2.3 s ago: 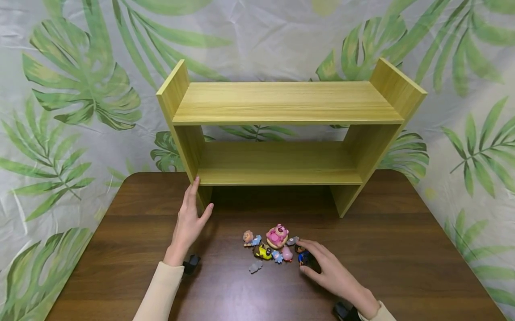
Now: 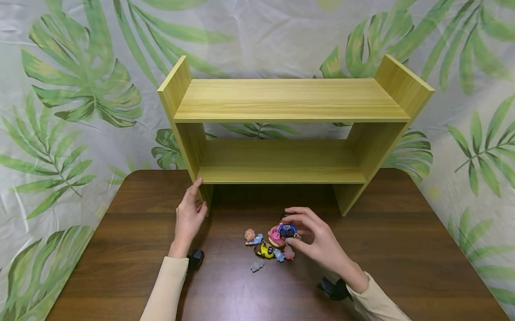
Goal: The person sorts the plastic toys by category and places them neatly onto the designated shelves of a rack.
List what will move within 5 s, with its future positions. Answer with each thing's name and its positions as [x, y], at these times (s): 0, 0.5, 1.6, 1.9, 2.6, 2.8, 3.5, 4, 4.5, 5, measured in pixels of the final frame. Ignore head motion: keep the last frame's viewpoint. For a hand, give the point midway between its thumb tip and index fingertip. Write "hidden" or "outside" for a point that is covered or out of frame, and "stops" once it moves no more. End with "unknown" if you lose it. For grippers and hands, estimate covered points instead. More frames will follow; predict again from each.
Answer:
blue-shirted toy man with black hair: [287, 232] [278, 220] [257, 191] [251, 186] [236, 173] [232, 170] [223, 165] [220, 164] stops
right hand: [288, 231] [280, 218] [259, 189] [254, 184] [237, 170] [234, 168] [225, 163] stops

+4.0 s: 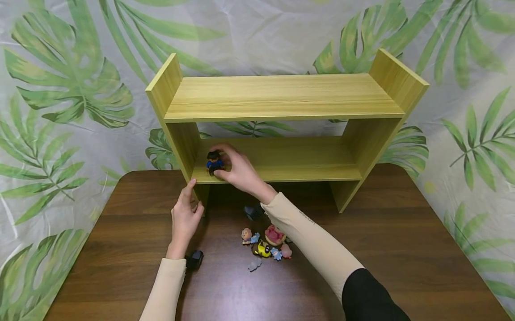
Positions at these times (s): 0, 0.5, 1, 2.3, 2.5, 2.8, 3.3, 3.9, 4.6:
right hand: [216, 161] [216, 162] [218, 161] [261, 175] [265, 181] [269, 194] [273, 220] [280, 230] [279, 231]

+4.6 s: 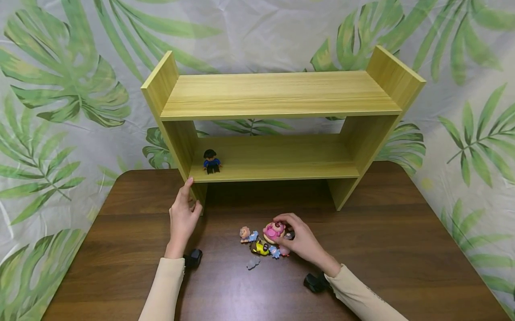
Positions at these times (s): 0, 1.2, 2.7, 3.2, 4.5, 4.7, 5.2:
pink bear toy on a round base: [274, 232] [272, 230] [263, 208] [259, 200] [249, 176] [247, 173] [245, 165]
right hand: [277, 229] [273, 228] [266, 206] [261, 198] [252, 173] [250, 170] [248, 162]

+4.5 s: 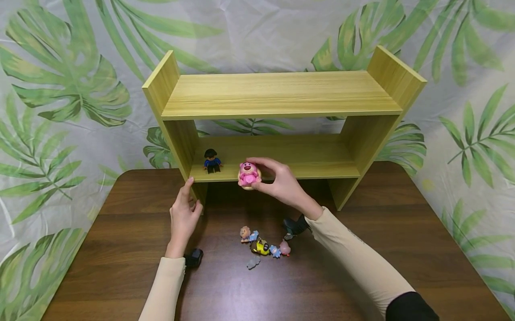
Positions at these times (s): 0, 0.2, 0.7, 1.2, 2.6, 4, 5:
pink bear toy on a round base: [249, 176] [248, 173] [246, 165] stops
right hand: [252, 173] [251, 170] [249, 162] [249, 158] [254, 156] [273, 198] [283, 234]

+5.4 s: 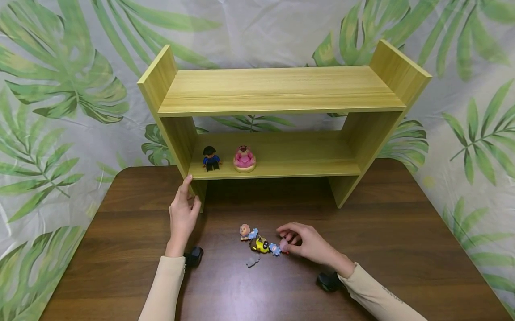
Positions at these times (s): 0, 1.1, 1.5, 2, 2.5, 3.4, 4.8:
small pink pig toy: [284, 245] [284, 239] [284, 231] [284, 224] [285, 218] [284, 202] [282, 174]
right hand: [283, 237] [283, 234] [283, 227] [283, 224] [286, 218] [285, 202] [283, 173]

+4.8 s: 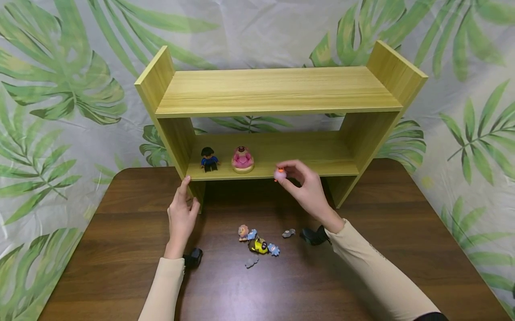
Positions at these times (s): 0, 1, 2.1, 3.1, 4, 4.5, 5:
small pink pig toy: [280, 175] [276, 163] stops
right hand: [281, 173] [276, 161] [283, 162] [298, 187] [289, 222] [289, 229] [288, 232]

